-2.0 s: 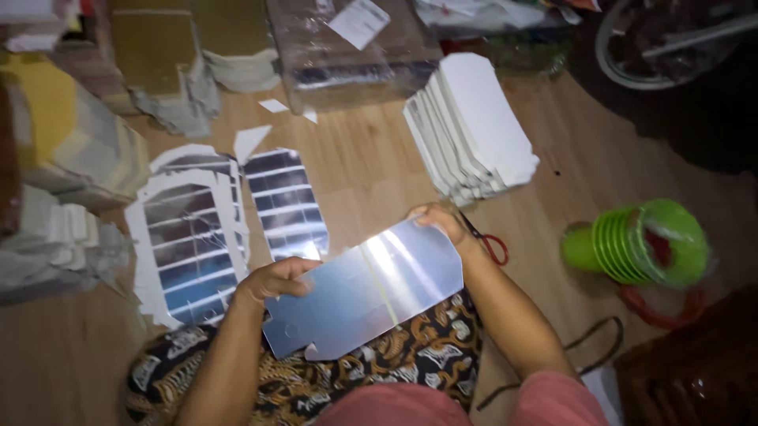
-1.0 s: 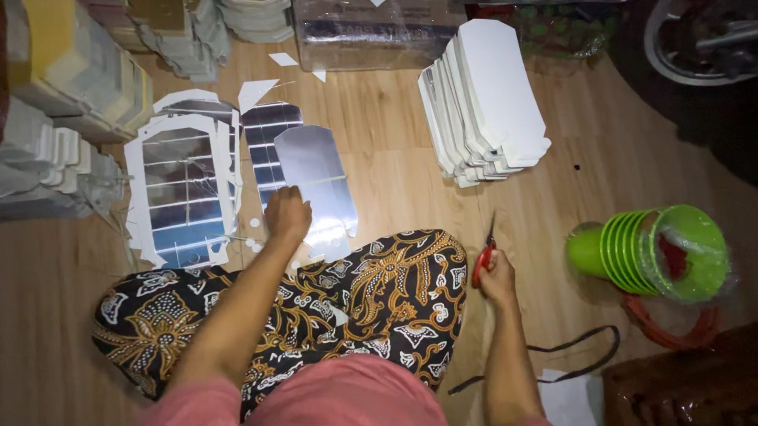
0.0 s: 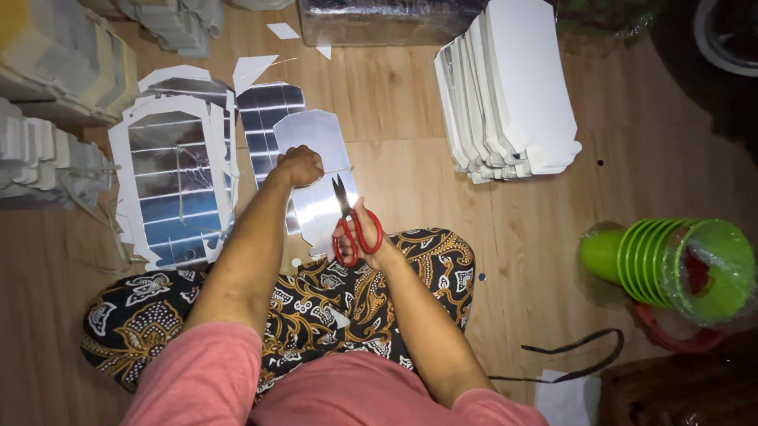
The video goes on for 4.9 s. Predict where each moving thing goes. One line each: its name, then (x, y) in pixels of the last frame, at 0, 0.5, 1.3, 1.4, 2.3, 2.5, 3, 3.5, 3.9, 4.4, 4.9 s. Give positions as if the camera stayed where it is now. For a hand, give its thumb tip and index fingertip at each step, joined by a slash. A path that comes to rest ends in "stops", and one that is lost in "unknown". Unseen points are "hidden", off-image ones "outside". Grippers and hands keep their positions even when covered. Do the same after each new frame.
red-handled scissors: (352, 222) (370, 209) (452, 215) (449, 220) (459, 226) stops
thick bundle of silver cardboard cutouts: (319, 182) (319, 182) (319, 182) (319, 182) (322, 185) (322, 186) (323, 186) (351, 161) (348, 179) (327, 197) (341, 184)
thin stack of silver cardboard cutouts: (263, 136) (263, 136) (263, 136) (263, 136) (263, 136) (267, 155) (269, 158) (263, 156) (292, 160) (335, 155) (339, 176)
left hand: (319, 176)/(319, 175) (315, 176)/(316, 178) (122, 218)/(105, 214) (123, 230)/(93, 219) (289, 209)/(264, 203) (287, 200)/(264, 202) (280, 193)/(273, 201) (241, 184)/(238, 176) (265, 194)/(266, 183) (192, 192)/(206, 177) (293, 196)/(267, 181)
right hand: (364, 199)/(339, 236) (371, 194)/(362, 219) (458, 230)/(468, 223) (457, 205)/(470, 211) (341, 210)/(348, 206) (340, 210)/(346, 204) (343, 209)/(345, 205) (364, 193)/(365, 184) (353, 191)/(348, 191) (376, 181)/(375, 178) (373, 202)/(372, 205)

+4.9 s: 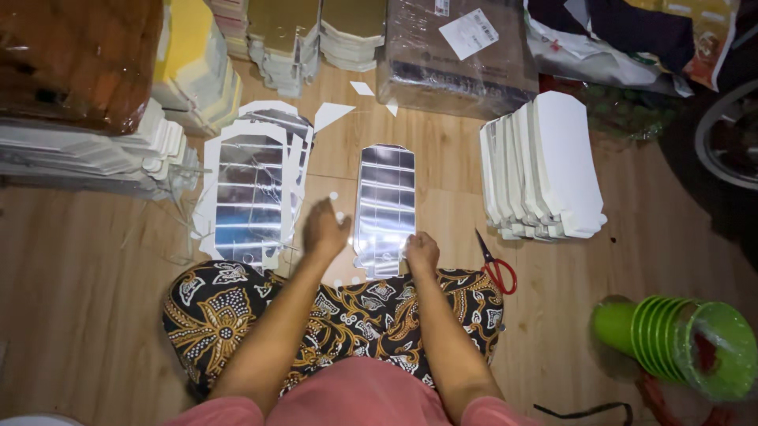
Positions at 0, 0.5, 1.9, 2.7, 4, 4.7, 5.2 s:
thick bundle of silver cardboard cutouts: (385, 218) (366, 207) (363, 199) stops
thin stack of silver cardboard cutouts: (386, 209) (366, 200) (414, 206) (418, 206) stops
left hand: (348, 220)/(327, 204) (353, 235)/(333, 225) (347, 225)/(332, 216) (354, 235)/(321, 213) (347, 218)/(342, 214) (352, 233)/(319, 209) (353, 232)/(331, 209)
right hand: (412, 237)/(410, 240) (373, 230)/(388, 216) (420, 224)/(435, 217) (420, 234)/(435, 230) (398, 221)/(417, 214) (424, 220)/(442, 211) unknown

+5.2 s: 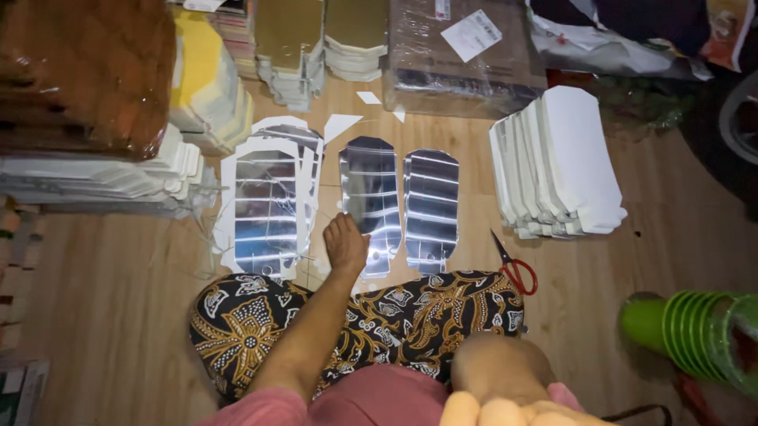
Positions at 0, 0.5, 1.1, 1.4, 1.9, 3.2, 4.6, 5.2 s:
left hand: (368, 236)/(346, 214) (359, 221)/(352, 216) (369, 225)/(352, 230) (369, 241)/(334, 219) (359, 224)/(354, 220) (350, 219)/(351, 216) (370, 222)/(351, 225) (360, 226)/(351, 219)

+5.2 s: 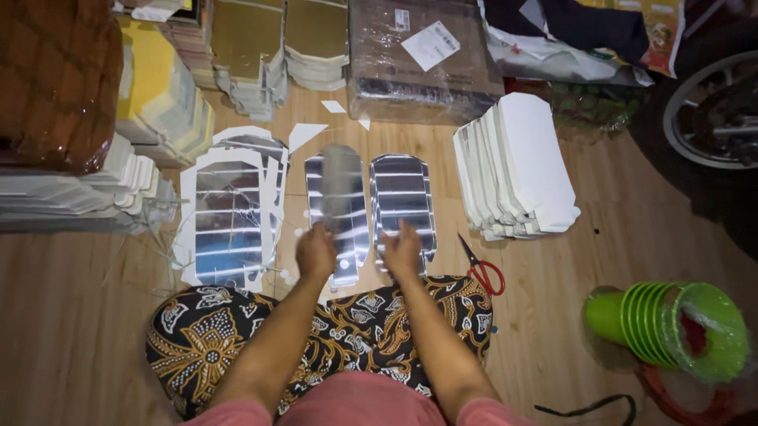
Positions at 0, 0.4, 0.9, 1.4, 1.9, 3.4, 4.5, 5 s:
thin stack of silver cardboard cutouts: (403, 213) (403, 213) (403, 213) (403, 213) (403, 213) (403, 213) (433, 203) (428, 183)
left hand: (332, 236)/(323, 229) (345, 239)/(313, 225) (331, 234)/(326, 231) (340, 246)/(302, 228) (337, 230)/(332, 233) (334, 235)/(333, 227) (339, 248)/(307, 230) (339, 250)/(306, 229)
right hand: (385, 233)/(406, 219) (410, 221)/(421, 210) (376, 238)/(398, 223) (424, 228)/(437, 218) (383, 235)/(395, 221) (366, 241)/(382, 226) (415, 217)/(449, 224) (398, 214)/(418, 203)

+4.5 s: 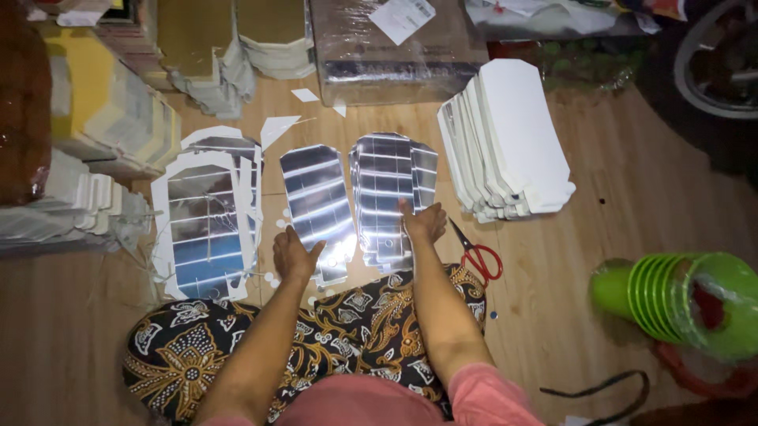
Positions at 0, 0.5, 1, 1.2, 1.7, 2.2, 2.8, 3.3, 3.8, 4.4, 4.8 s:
thin stack of silver cardboard cutouts: (393, 201) (382, 180) (366, 179) (359, 194) stops
left hand: (323, 243)/(288, 228) (323, 245)/(287, 227) (317, 245)/(291, 228) (315, 234)/(304, 231) (323, 238)/(293, 227) (313, 232)/(302, 231) (321, 245)/(287, 231) stops
right hand: (400, 202)/(438, 207) (381, 202)/(402, 187) (367, 217)/(378, 197) (372, 210)/(389, 191) (389, 212)/(390, 216) (359, 226)/(376, 208) (399, 210)/(411, 200) (401, 209)/(407, 200) (389, 215)/(389, 206) (395, 212)/(403, 205) (391, 212)/(395, 206)

